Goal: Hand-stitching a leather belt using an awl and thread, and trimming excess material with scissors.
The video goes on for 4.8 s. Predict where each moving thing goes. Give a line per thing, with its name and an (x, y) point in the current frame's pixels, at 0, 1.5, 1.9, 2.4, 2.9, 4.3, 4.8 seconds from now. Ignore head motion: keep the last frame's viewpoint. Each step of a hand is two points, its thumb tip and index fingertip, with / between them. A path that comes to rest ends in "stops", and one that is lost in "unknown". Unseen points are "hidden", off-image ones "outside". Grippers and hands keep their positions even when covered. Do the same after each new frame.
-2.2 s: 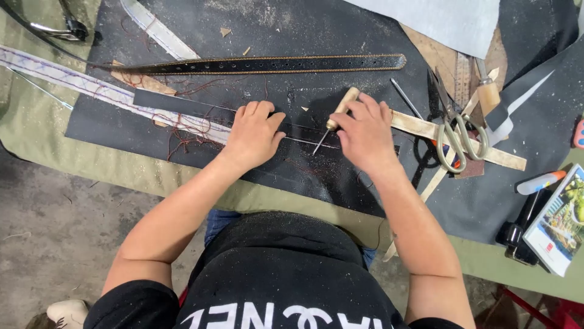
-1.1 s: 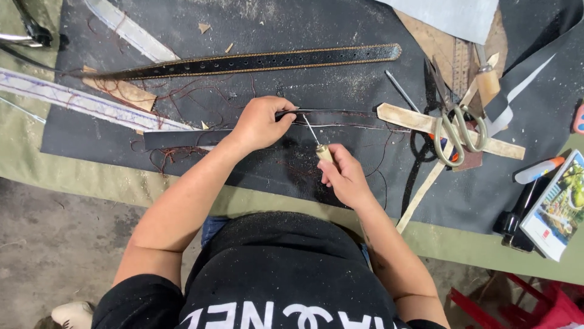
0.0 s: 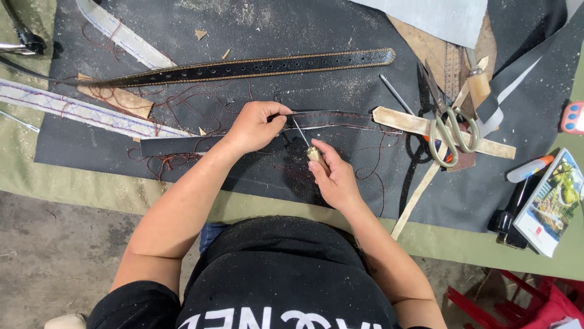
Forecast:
black leather strip with red stitching: (285, 123) (286, 123) (286, 124) (287, 124) (286, 125) (291, 114) (291, 111)
wooden-handled awl: (313, 153) (313, 154) (314, 155) (312, 154) (310, 154) (308, 145) (309, 140)
right hand: (314, 162)/(314, 142) (316, 162)/(314, 141) (315, 161)/(313, 140) (314, 159)/(310, 135) (311, 164)/(308, 141) (310, 153)/(306, 132) (309, 146)/(305, 126)

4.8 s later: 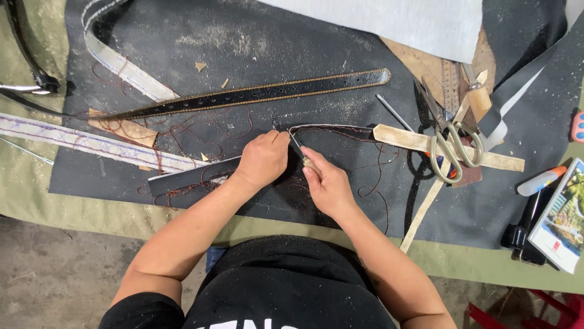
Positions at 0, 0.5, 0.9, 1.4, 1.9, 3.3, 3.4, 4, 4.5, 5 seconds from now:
black leather strip with red stitching: (288, 133) (291, 137) (290, 139) (285, 143) (283, 145) (284, 145) (284, 144) (291, 138) (273, 130) (276, 135)
wooden-handled awl: (307, 162) (297, 162) (289, 163) (293, 168) (293, 166) (303, 180) (297, 182) (340, 182) (301, 211) (301, 211)
left hand: (282, 142)/(282, 144) (286, 142)/(287, 142) (287, 141)/(288, 140) (286, 140)/(287, 141) (284, 139)/(285, 141) (285, 137)/(292, 141) (281, 136)/(289, 141) (283, 142)/(287, 140) (268, 130)/(270, 133) (268, 134)/(273, 145)
right hand: (307, 168)/(302, 148) (302, 155)/(298, 137) (298, 161)/(298, 143) (299, 168)/(299, 144) (301, 168)/(299, 146) (315, 176)/(319, 175) (312, 171)/(317, 151) (340, 166)/(348, 148) (384, 162)/(390, 152) (288, 138)/(285, 136)

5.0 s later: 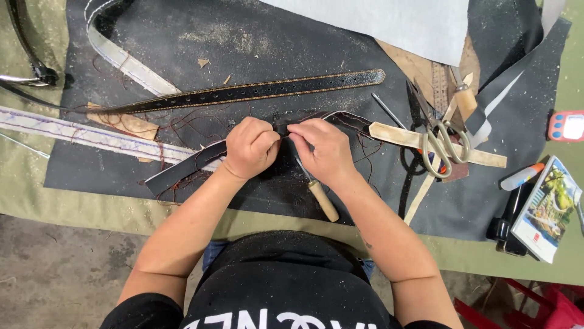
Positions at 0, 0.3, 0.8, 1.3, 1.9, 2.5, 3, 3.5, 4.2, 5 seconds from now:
black leather strip with red stitching: (280, 129) (280, 133) (286, 138) (287, 144) (287, 172) (279, 160) (281, 169) (274, 136) (272, 134) (269, 138)
wooden-handled awl: (316, 188) (316, 188) (316, 188) (316, 188) (316, 188) (316, 188) (316, 188) (316, 188) (316, 195) (315, 151)
left hand: (272, 128)/(276, 139) (280, 134)/(275, 142) (285, 135)/(283, 142) (295, 142)/(291, 134) (306, 146)/(310, 172) (292, 126)/(308, 142) (286, 134)/(305, 156) (280, 133)/(287, 136) (273, 122)/(279, 125) (274, 129)/(278, 124)
right hand: (291, 132)/(288, 130) (295, 135)/(293, 137) (318, 131)/(317, 129) (301, 139)/(301, 136) (311, 140)/(314, 138) (312, 154)/(312, 152) (302, 140)/(300, 141) (321, 179)/(330, 167) (319, 198)/(322, 182) (317, 158)/(319, 145)

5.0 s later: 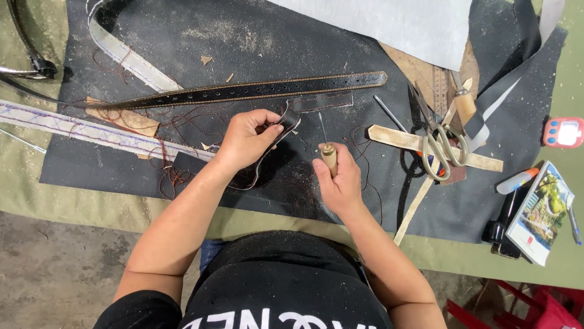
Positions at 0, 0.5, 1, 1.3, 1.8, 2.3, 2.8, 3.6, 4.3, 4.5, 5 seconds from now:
black leather strip with red stitching: (272, 137) (267, 120) (274, 123) (281, 124) (279, 126) (275, 142) (286, 150) (277, 159) (274, 166) stops
wooden-handled awl: (328, 151) (300, 182) stops
large metal scissors: (433, 133) (433, 133) (436, 130) (433, 132) (437, 176) (312, 181) (332, 179) (324, 178) stops
left hand: (277, 128)/(281, 124) (267, 108)/(269, 102) (272, 116)/(278, 109) (277, 116)/(281, 115) (278, 120)/(278, 114) (281, 124)/(278, 124) (290, 139)/(290, 138) (291, 155)/(299, 153) (288, 159)/(290, 157) stops
right hand: (321, 158)/(322, 145) (350, 168)/(354, 159) (424, 150)/(444, 140) (429, 160)/(449, 147) (398, 198)/(401, 178) (311, 207)/(320, 189) (307, 223)/(338, 163) (326, 207)/(332, 168) (311, 213)/(329, 179) (315, 212)/(336, 177) (317, 211)/(339, 178)

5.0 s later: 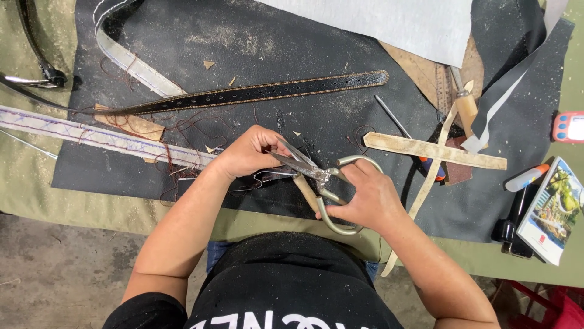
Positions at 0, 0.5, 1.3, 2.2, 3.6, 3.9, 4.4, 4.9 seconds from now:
large metal scissors: (324, 178) (325, 180) (321, 179) (329, 175) (319, 180) (320, 179) (325, 177) (338, 188)
left hand: (290, 165)/(290, 158) (293, 166)/(293, 158) (290, 161)/(291, 156) (292, 164)/(292, 160) (287, 156)/(288, 152) (287, 158)/(287, 154) (286, 164)/(290, 159) (292, 151)/(285, 150)
right hand: (319, 211)/(341, 178) (323, 208)/(343, 179) (310, 225)/(329, 165) (319, 190)/(338, 178) (304, 219)/(331, 178) (308, 217)/(339, 185) (317, 197)/(342, 188) (321, 221)/(327, 168)

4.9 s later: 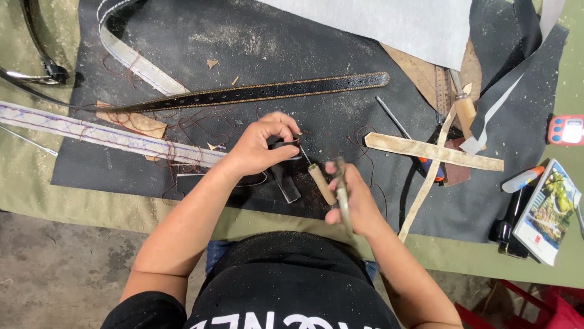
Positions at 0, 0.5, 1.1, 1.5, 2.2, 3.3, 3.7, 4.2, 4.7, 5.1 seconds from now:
black leather strip with red stitching: (276, 164) (281, 151) (266, 128) (266, 117) (267, 99) (281, 107) stops
wooden-handled awl: (316, 173) (316, 173) (316, 173) (316, 173) (298, 176) (301, 160) stops
large metal scissors: (341, 187) (340, 175) (392, 150) (393, 154) (388, 153) stops
left hand: (296, 150)/(289, 149) (291, 140)/(292, 138) (276, 109)/(274, 111) unknown
right hand: (325, 220)/(329, 168) (327, 206)/(340, 182) (379, 171)/(409, 160) (379, 172)/(405, 169) (317, 176)/(320, 158) (309, 163)/(308, 140) stops

